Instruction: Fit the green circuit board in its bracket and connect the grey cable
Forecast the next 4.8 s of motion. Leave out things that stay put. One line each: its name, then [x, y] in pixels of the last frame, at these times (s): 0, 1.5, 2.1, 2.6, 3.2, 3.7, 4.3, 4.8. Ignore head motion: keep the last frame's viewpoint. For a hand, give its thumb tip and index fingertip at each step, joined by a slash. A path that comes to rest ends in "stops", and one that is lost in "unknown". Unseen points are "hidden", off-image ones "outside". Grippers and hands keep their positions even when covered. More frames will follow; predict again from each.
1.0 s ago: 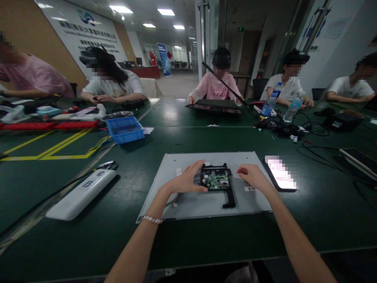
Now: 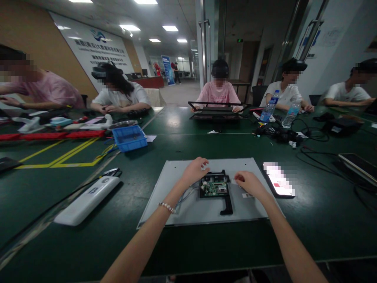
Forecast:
small white tape piece: [206, 167] [239, 181] [235, 177] [207, 168] stops
left hand: [207, 169]/[208, 165] [207, 178]/[205, 163] [207, 189]/[204, 163] stops
right hand: [238, 181]/[235, 181] [242, 180]/[238, 179] [239, 177]/[236, 176] [209, 169]/[207, 167] [211, 167]/[212, 170] [210, 169]/[210, 171] [210, 172]/[208, 174] [211, 173]/[208, 172]

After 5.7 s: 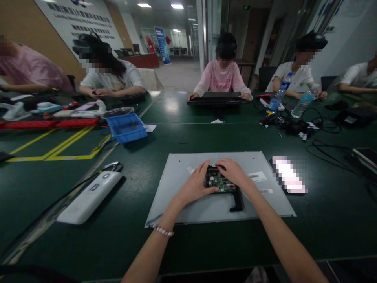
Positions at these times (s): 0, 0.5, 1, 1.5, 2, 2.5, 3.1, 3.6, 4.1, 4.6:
long white tape strip: [191, 170] [191, 170] [191, 170] [191, 170] [191, 170] [191, 170] [191, 170] [195, 176] [193, 178] [193, 191]
small white tape piece: hidden [249, 180] [244, 176] [244, 179] [239, 181] [237, 181] [239, 182] stops
left hand: [217, 190]/[212, 160] [218, 186]/[217, 162] [228, 195]/[235, 183] [227, 194]/[236, 184] [234, 195]/[240, 183] [233, 193]/[239, 186] [233, 194]/[241, 183] [192, 171]/[190, 162] [189, 170]/[190, 172] [192, 182]/[194, 181]
right hand: [219, 168]/[215, 167] [246, 170]/[241, 163] [250, 179]/[246, 177] [248, 179]/[245, 178] [242, 183]/[238, 182] [242, 182]/[238, 182] [244, 183]/[240, 182] [245, 184]/[240, 184] [244, 185]/[238, 185] [204, 209]/[196, 199]

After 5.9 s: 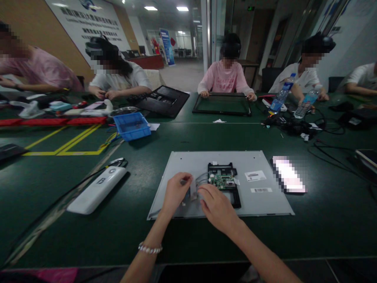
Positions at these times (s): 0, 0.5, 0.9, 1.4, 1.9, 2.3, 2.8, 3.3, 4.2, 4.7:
long white tape strip: [193, 187] [193, 185] [194, 186] [193, 187] [194, 190] [194, 186] [193, 181] [190, 178] [190, 174] [190, 174]
small white tape piece: [215, 163] [215, 163] [215, 163] [215, 163] [215, 163] [215, 163] [215, 163] [215, 163] [219, 160] [240, 167]
small white tape piece: [237, 182] [237, 182] [237, 182] [237, 182] [238, 181] [239, 181] [239, 181] [247, 176] hidden hidden
left hand: [191, 179]/[193, 178] [189, 178]/[191, 170] [193, 188]/[197, 182] [193, 189]/[196, 178] [197, 192]/[195, 177] [198, 196]/[200, 186] [191, 192]/[197, 188] [191, 189]/[192, 186] [218, 161]/[220, 162] [239, 163]/[237, 166]
right hand: [204, 201]/[196, 192] [196, 214]/[191, 202] [196, 215]/[190, 201] [185, 249]/[189, 205] [229, 192]/[225, 183] [242, 183]/[238, 175] [244, 180]/[240, 176] [251, 173]/[249, 171] [247, 175]/[242, 171] [247, 174]/[242, 171]

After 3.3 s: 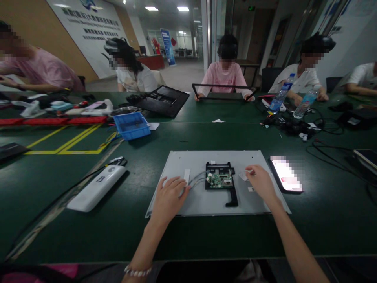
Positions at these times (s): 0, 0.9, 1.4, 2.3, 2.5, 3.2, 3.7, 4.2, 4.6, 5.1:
small white tape piece: [213, 163] [217, 160] [238, 167] [233, 162] [232, 163] [234, 163] [233, 163] [236, 161] [225, 161] [211, 160]
left hand: [188, 188]/[190, 185] [216, 161]/[217, 162] [236, 163]/[234, 165] [211, 189]/[211, 159] [211, 189]/[211, 159] [211, 188]/[211, 159] [210, 189]/[210, 158] stops
right hand: [248, 173]/[246, 170] [244, 174]/[239, 171] [244, 174]/[239, 171] [237, 167]/[234, 165] [236, 164]/[234, 165] [237, 165]/[235, 166] [237, 166]/[234, 165] [239, 162]/[236, 162] [225, 162]/[222, 162] [215, 164]/[214, 165]

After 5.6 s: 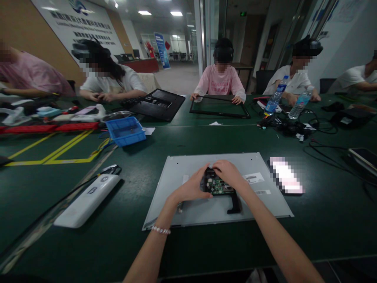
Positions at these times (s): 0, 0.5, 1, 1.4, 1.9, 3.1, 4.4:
small white tape piece: hidden hidden [249, 181] [244, 181] [238, 182] [237, 185] [238, 186]
left hand: [210, 197]/[209, 164] [211, 197]/[210, 163] [215, 194]/[213, 163] [209, 174]/[209, 159] [214, 175]/[219, 164] [231, 193]/[236, 186] [225, 186]/[231, 175]
right hand: [215, 169]/[212, 170] [223, 169]/[218, 165] [248, 181]/[245, 175] [247, 182]/[245, 179] [243, 181]/[238, 179] [241, 184]/[236, 183] [244, 182]/[241, 181]

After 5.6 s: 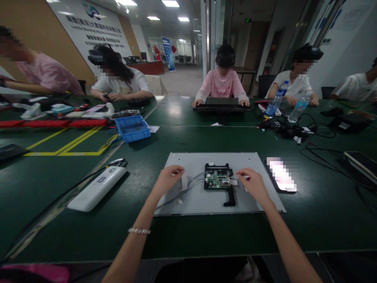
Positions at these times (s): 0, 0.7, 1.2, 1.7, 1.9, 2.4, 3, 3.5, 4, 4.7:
long white tape strip: [184, 181] [191, 184] [191, 184] [193, 184] [192, 183] [192, 182] [192, 184] [193, 186] [189, 182] [188, 182]
left hand: [183, 172]/[185, 172] [190, 176]/[192, 175] [190, 176]/[192, 176] [190, 175]/[193, 174] [189, 174]/[193, 173] [187, 177]/[193, 171] [190, 190]/[194, 179] [194, 193]/[195, 178] [193, 187]/[192, 175] [192, 182]/[195, 172]
right hand: [240, 175]/[237, 175] [238, 185]/[232, 185] unknown

